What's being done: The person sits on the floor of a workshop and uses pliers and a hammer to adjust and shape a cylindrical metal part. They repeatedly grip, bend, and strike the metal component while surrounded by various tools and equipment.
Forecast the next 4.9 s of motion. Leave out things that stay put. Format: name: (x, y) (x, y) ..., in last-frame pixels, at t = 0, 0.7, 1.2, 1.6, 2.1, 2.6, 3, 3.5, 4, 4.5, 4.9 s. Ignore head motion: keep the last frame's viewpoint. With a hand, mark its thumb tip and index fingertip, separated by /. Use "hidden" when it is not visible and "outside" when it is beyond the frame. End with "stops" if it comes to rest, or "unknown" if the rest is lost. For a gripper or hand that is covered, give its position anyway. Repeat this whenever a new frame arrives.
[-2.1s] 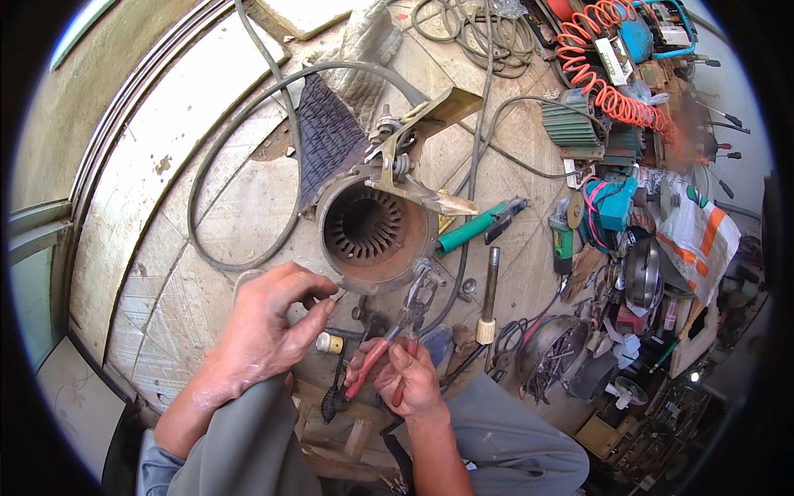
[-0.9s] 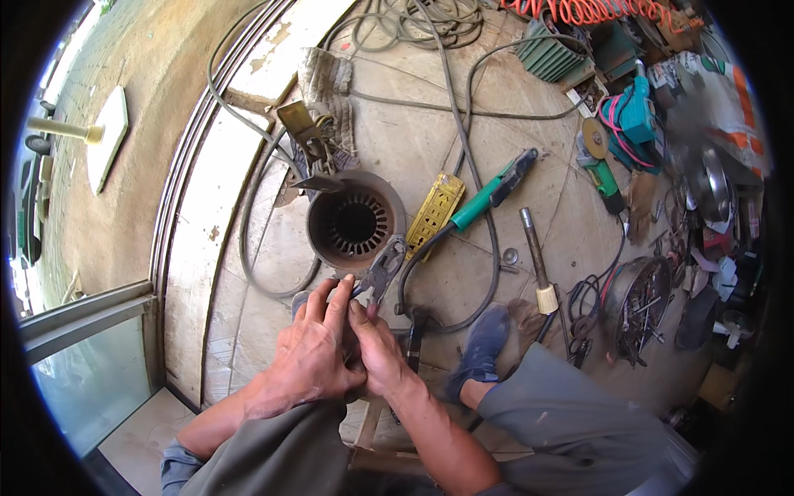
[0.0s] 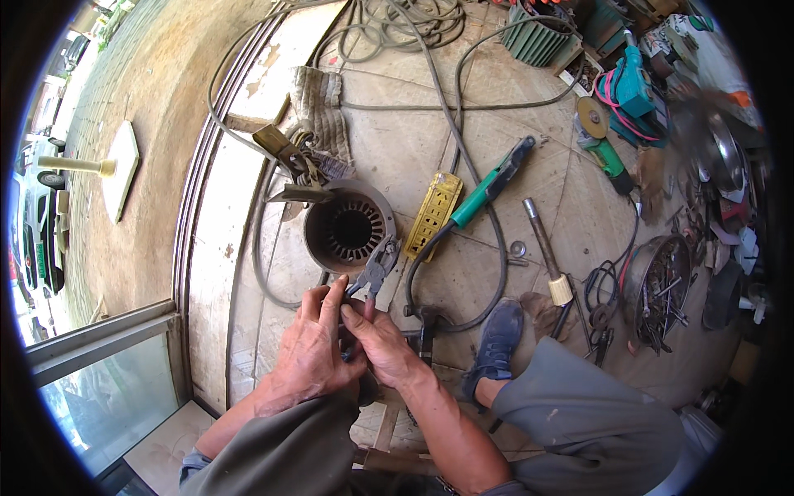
red-handled pliers: (370, 280) (349, 275) (343, 264) (334, 275) (317, 281) (313, 281) (332, 281) (347, 285) (353, 283) (362, 276) (368, 276)
claw hammer: (427, 339) (427, 339) (427, 339) (427, 339) (427, 339) (427, 339) (427, 339) (430, 350) (454, 319) (491, 275) (456, 288)
small steel bolt with nut: (392, 244) (381, 243) hidden hidden hidden hidden hidden (369, 250) (382, 249) (389, 245) (398, 243)
left hand: (359, 354)/(337, 278) (332, 310)/(319, 275) (335, 308)/(315, 280) (332, 319)/(313, 296) (320, 330)/(310, 302) (322, 327)/(307, 295) (333, 331)/(313, 305) (348, 326)/(321, 307) (350, 321)/(321, 304) (353, 319)/(327, 295) (361, 311)/(333, 292)
right hand: (346, 308)/(328, 307) (414, 291)/(397, 304) (561, 142)/(547, 164) (607, 217)/(604, 221) (555, 311)/(554, 313) (553, 334)/(557, 339) (472, 346)/(475, 342) (418, 357)/(432, 363) (451, 337)/(454, 331) (497, 314)/(506, 269) (475, 324)/(478, 279)

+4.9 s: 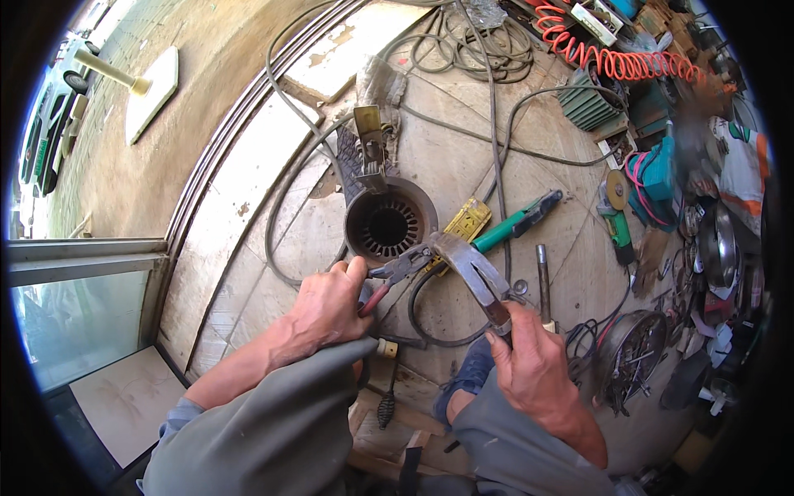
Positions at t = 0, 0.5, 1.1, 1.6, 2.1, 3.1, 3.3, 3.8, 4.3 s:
red-handled pliers: (391, 274) (395, 272) (394, 269) (396, 271) (396, 276) (369, 277) (379, 276) (385, 274) (391, 270)
claw hammer: (493, 304) (495, 311) (537, 311) (515, 291) (518, 310) (504, 321) (506, 321) (492, 320) (474, 329)
small steel bolt with nut: (428, 252) (430, 248) (432, 245) (430, 249) (433, 257) (403, 257) (413, 256) (418, 255) (423, 252)
left hand: (374, 305)/(353, 280) (374, 307)/(352, 280) (366, 309)/(351, 276) (369, 305)/(349, 280) (372, 307)/(350, 283) (347, 301)/(342, 269) (359, 303)/(351, 266) (366, 305)/(349, 270) (376, 311)/(354, 273)
right hand: (489, 341)/(506, 302) (486, 340)/(502, 316) (488, 336)/(513, 307) (512, 318)/(526, 306) (511, 339)/(521, 341) (498, 343)/(505, 343) (499, 344)/(505, 345) (487, 339)/(498, 341) (471, 349)/(480, 350)

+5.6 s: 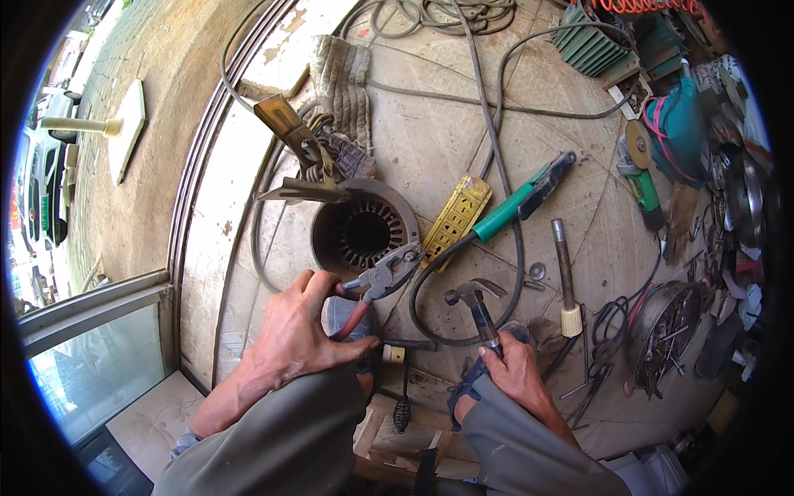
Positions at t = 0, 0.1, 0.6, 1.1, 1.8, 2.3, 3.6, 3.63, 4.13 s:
red-handled pliers: (375, 281) (376, 282) (378, 283) (380, 279) (374, 277) (385, 294) (392, 299) stops
claw hammer: (485, 326) (485, 326) (477, 325) (446, 295) stops
small steel bolt with nut: (409, 254) (412, 256) (412, 255) (414, 251) (408, 244) (421, 259) stops
left hand: (366, 334)/(344, 281) (366, 334)/(345, 281) (369, 337)/(339, 296) (359, 330)/(341, 291) (356, 338)/(341, 304) (368, 363)/(358, 339) (367, 375)/(385, 319) (368, 376)/(386, 319) (366, 377)/(382, 310)
right hand: (484, 350)/(495, 351) (484, 350)/(494, 351) (469, 342)/(483, 343) (456, 297)/(466, 283) (416, 268)/(427, 242) (426, 284)/(437, 259) (442, 274)/(448, 254) (442, 274)/(448, 255) (447, 271)/(438, 257)

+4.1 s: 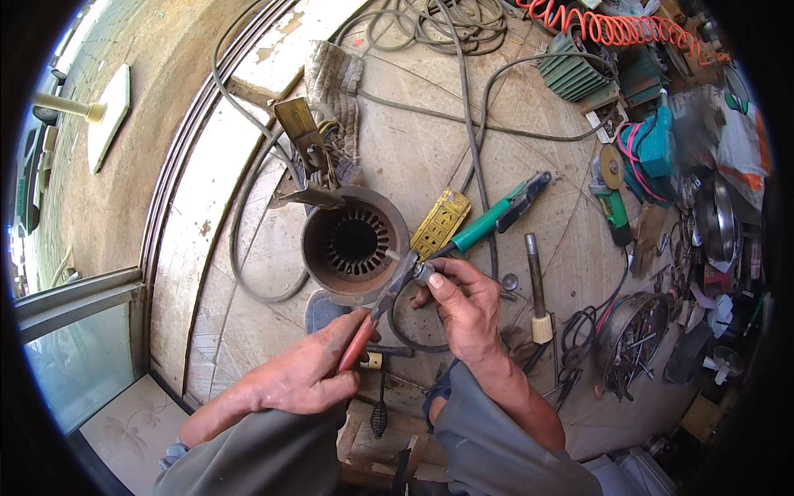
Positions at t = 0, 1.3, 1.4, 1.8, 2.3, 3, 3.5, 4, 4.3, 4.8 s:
red-handled pliers: (381, 305) (358, 286) (358, 288) (361, 281) (371, 278) (373, 275) (381, 277) (381, 282) (364, 271) (351, 264)
claw hammer: (422, 300) (422, 300) (422, 300) (452, 329) (504, 336) (564, 375) (524, 369) (490, 320) (552, 306) (504, 323)
small steel bolt with nut: (414, 267) (392, 258) (391, 258) (395, 251) (404, 251) (410, 248) (417, 250) (405, 246) (398, 244) (380, 231)
left hand: (357, 380)/(369, 315) (342, 332)/(326, 283) (341, 325)/(325, 286) (344, 323)/(325, 296) (349, 307)/(327, 289) (353, 300)/(328, 283) (354, 305)/(333, 285) (347, 313)/(338, 285) (333, 320)/(318, 289) (328, 328)/(311, 296)
right hand: (433, 278)/(423, 265) (438, 297)/(437, 287) (450, 306)/(451, 297) (444, 345)/(462, 335) (489, 359)/(513, 326) (494, 365)/(498, 344) (482, 379)/(503, 364) (481, 347)/(504, 334) (512, 335)/(526, 322) (485, 334)/(493, 342)

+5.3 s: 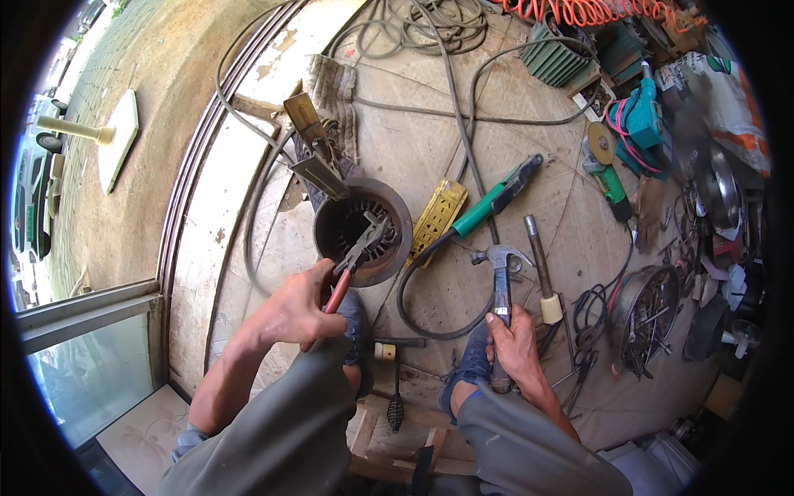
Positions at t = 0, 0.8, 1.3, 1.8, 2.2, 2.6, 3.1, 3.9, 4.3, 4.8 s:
red-handled pliers: (351, 258) (358, 266) (362, 276) (365, 279) (355, 280) (340, 281) (361, 287) (391, 284) (389, 285) (366, 284)
claw hammer: (501, 304) (496, 303) (493, 302) (492, 302) (491, 301) (491, 302) (484, 306) (481, 321) stops
small steel bolt with nut: (377, 223) (375, 237) (381, 238) (389, 247) (381, 248) (364, 249) (390, 258) (427, 261) (429, 263) (396, 259)
left hand: (338, 322)/(332, 294) (342, 332)/(349, 313) (357, 341)/(341, 311) (359, 326)/(333, 297) (351, 318)/(329, 294) (346, 327)/(321, 292) (358, 315)/(332, 297) (376, 307)/(347, 300) (371, 309)/(344, 299) (357, 310)/(334, 292)
right hand: (489, 316)/(496, 323) (484, 316)/(491, 324) (481, 316)/(488, 324) (480, 316)/(487, 325) (477, 318)/(485, 325) (476, 318)/(484, 325) (475, 320)/(479, 328) (457, 291)/(462, 281) (457, 292)/(462, 281) (475, 303)/(482, 297)

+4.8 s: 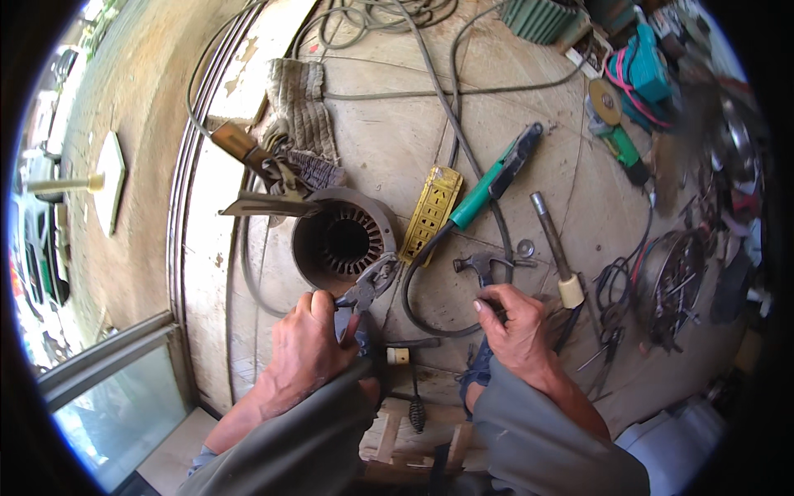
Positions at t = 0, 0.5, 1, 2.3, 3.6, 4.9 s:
red-handled pliers: (360, 296) (314, 300) (303, 303) (380, 300) (382, 311) (336, 282)
small steel bolt with nut: (388, 265) (334, 268) (321, 267) (419, 274) (418, 277) (362, 251)
left hand: (354, 324)/(328, 309) (324, 334)/(302, 305) (318, 336)/(294, 312) (365, 322)/(335, 314) (366, 324)/(341, 313) (331, 317)/(314, 288)
right hand: (480, 304)/(486, 296) (510, 328)/(514, 322) (520, 324)/(524, 320) (509, 313)/(511, 306) (564, 340)/(564, 340) (504, 336)/(504, 332)

